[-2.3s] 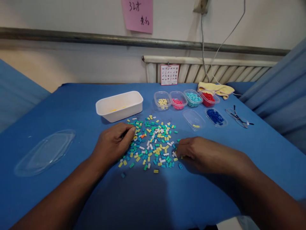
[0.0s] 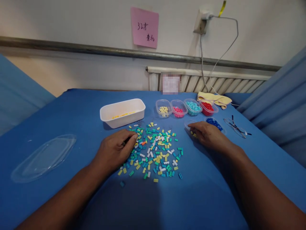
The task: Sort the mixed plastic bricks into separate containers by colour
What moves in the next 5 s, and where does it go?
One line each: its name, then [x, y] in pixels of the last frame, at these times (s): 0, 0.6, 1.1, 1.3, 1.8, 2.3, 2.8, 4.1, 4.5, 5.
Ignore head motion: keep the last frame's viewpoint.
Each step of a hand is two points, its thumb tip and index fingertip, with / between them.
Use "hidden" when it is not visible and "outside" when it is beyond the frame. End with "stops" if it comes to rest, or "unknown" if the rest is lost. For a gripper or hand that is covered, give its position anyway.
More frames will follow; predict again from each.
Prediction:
small black tool: [127, 141] [130, 143] [132, 145] [133, 145] [115, 148] stops
left hand: [138, 137]/[137, 140] [140, 141]/[141, 142] [142, 142]/[143, 143] [142, 142]/[143, 143] [160, 163]/[161, 161] [156, 167]/[158, 167] [152, 167]/[157, 167] [157, 164]/[153, 164] [161, 161]/[160, 162] [163, 149]/[163, 148]
right hand: [196, 131]/[188, 126] [179, 164]/[170, 165] [179, 170]/[175, 172] [179, 174]/[180, 179] [170, 161]/[171, 167] [174, 159]/[174, 165] [173, 162]/[174, 167] [194, 127]/[194, 126] [197, 123]/[195, 122] [160, 158]/[156, 148]

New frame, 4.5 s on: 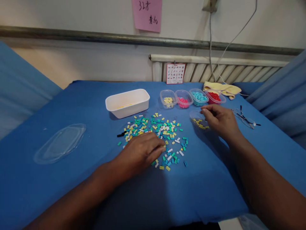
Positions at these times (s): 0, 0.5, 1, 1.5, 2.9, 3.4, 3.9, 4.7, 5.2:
small black tool: [121, 135] [121, 135] [121, 135] [121, 135] [141, 139] [140, 136] [127, 124] stops
left hand: [165, 148]/[165, 149] [167, 137]/[167, 136] [167, 139]/[166, 138] [168, 144]/[166, 154] [153, 136]/[155, 134] [150, 133]/[151, 132] [133, 121]/[136, 122] [135, 121]/[137, 123] [136, 122]/[138, 123]
right hand: [203, 112]/[200, 111] [165, 145]/[161, 135] [166, 143]/[162, 139] [167, 146]/[162, 144] [207, 120]/[205, 119] [175, 136]/[173, 137] [174, 140]/[171, 141] [174, 135]/[174, 139] [178, 137]/[176, 140]

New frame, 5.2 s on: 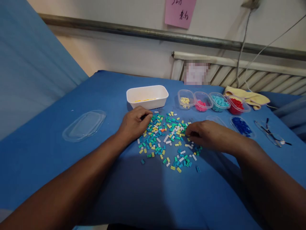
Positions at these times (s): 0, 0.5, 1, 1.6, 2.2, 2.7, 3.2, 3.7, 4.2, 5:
right hand: [191, 138]/[189, 140] [187, 136]/[180, 136] [188, 139]/[185, 141] [188, 139]/[187, 143] [187, 142]/[183, 144] [202, 128]/[196, 127] [215, 120]/[211, 119] [216, 120]/[212, 120] [185, 131]/[181, 133] [181, 139]/[176, 139]

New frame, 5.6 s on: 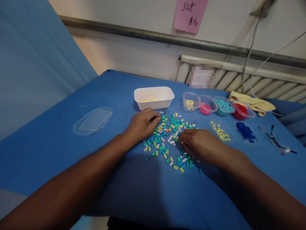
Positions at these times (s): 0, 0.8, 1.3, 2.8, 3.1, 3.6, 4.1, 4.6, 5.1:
right hand: [185, 144]/[184, 147] [220, 123]/[217, 121] [223, 122]/[220, 122] [199, 133]/[193, 134] [198, 131]/[192, 132] [196, 133]/[194, 137] [199, 131]/[193, 131] [226, 125]/[221, 125] [211, 119]/[206, 118]

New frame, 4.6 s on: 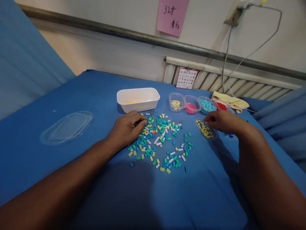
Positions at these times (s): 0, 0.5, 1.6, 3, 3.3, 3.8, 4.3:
small black tool: [137, 123] [138, 123] [139, 123] [137, 126] [124, 130] stops
yellow plastic brick: hidden hidden hidden [176, 142] [175, 143] [173, 145] [172, 147]
left hand: [147, 122]/[148, 123] [147, 122]/[148, 124] [147, 122]/[149, 123] [151, 125]/[152, 126] [172, 147]/[172, 146] [172, 152]/[166, 153] [172, 143]/[168, 155]
right hand: [210, 124]/[206, 124] [196, 119]/[192, 119] [186, 150]/[182, 156] [176, 146]/[175, 144] [172, 149]/[168, 147] [168, 153]/[164, 153] [168, 153]/[170, 151]

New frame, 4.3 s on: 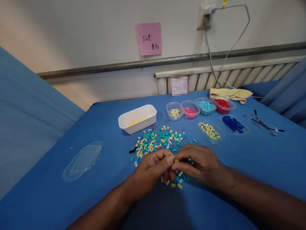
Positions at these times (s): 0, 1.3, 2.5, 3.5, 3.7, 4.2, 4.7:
yellow plastic brick: hidden hidden [189, 140] [189, 146] [187, 146] [216, 118] hidden
left hand: [175, 158]/[175, 169] [169, 110]/[170, 107] [163, 147]/[164, 141] [154, 145]/[158, 144] [154, 146]/[158, 147] [155, 143]/[158, 143] [160, 140]/[162, 141]
right hand: [173, 168]/[175, 165] [177, 162]/[176, 163] [188, 142]/[186, 139] [186, 148]/[186, 148] [186, 148]/[186, 147] [213, 121]/[213, 120] [216, 129]/[212, 128]

